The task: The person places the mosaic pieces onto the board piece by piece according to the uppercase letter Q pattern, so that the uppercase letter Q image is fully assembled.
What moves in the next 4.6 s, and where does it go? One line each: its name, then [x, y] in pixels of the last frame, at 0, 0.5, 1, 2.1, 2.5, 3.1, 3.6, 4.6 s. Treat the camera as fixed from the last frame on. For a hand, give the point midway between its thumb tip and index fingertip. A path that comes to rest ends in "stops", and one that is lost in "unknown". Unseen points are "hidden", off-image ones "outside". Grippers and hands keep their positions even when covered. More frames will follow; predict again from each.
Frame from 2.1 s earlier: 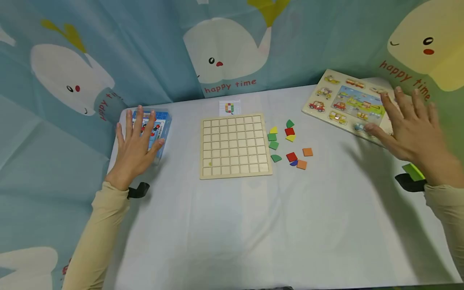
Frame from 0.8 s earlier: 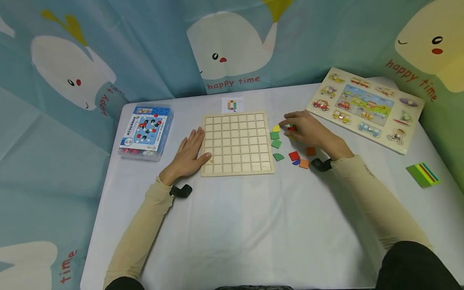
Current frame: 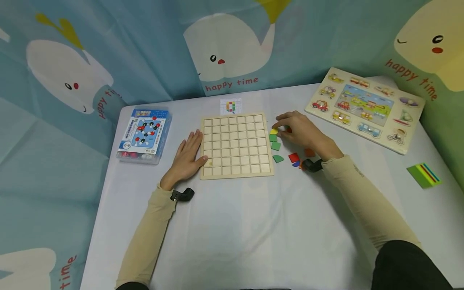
yellow trapezoid mosaic piece: [274, 131] [274, 131] [274, 131] [273, 131] [277, 125] [279, 123] [273, 121] [250, 119]
right hand: [285, 132] [288, 130] [291, 125] [283, 132] [286, 126] [288, 123] [284, 120] [260, 117]

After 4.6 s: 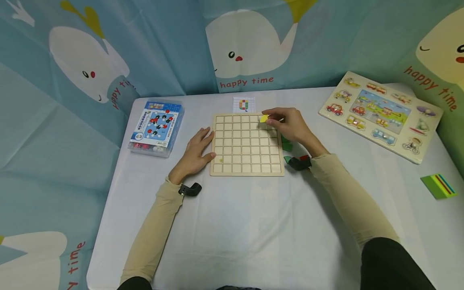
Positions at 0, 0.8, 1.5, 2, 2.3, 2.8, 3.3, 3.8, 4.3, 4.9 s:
yellow trapezoid mosaic piece: [264, 118] [246, 122] [238, 126] stops
right hand: [274, 117] [256, 121] [248, 125] [247, 126] [247, 127] [248, 127] [248, 126] [282, 119] [317, 126] [314, 135]

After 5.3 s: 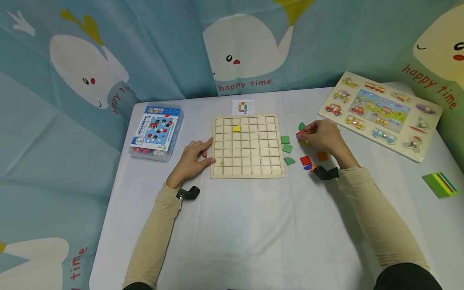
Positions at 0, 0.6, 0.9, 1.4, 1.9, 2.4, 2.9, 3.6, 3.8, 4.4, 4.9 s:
red square mosaic piece: [304, 134] [304, 128] [298, 123] [285, 121] [267, 121] [252, 121] [245, 125] stops
right hand: [312, 135] [311, 127] [305, 124] [296, 121] [277, 119] [262, 120] [256, 124] [256, 127] [256, 128] [256, 127] [259, 125]

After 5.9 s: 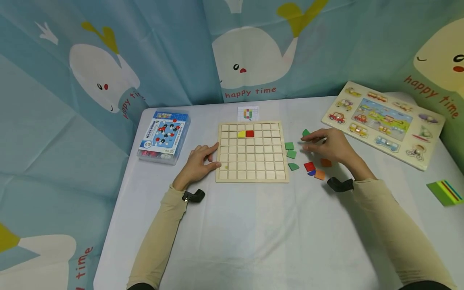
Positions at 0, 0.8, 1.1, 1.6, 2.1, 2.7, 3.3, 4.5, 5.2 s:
yellow trapezoid mosaic piece: [309, 149] [310, 149] [310, 149] [307, 146] [304, 139] [302, 140] [290, 132] [264, 131] [260, 133]
right hand: [312, 144] [319, 150] [320, 150] [316, 147] [312, 139] [310, 141] [297, 131] [271, 131] [267, 134]

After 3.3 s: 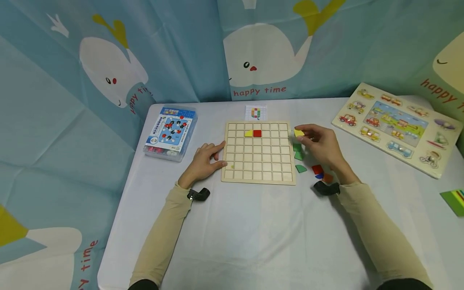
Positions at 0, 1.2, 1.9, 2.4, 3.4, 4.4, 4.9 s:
yellow trapezoid mosaic piece: [299, 133] [272, 131] [267, 133] stops
right hand: [307, 133] [279, 132] [275, 134] [274, 133] [275, 133] [314, 146] [312, 149]

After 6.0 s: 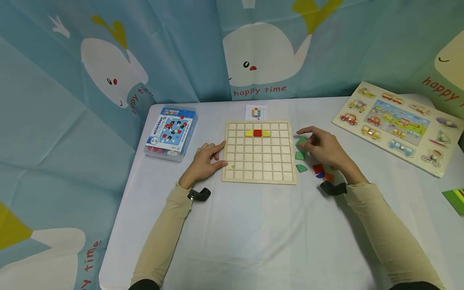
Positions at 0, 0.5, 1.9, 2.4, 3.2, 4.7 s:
green square mosaic piece: [302, 143] [294, 137] [269, 138] stops
right hand: [308, 140] [302, 136] [279, 139] [277, 141] [277, 141] [306, 150]

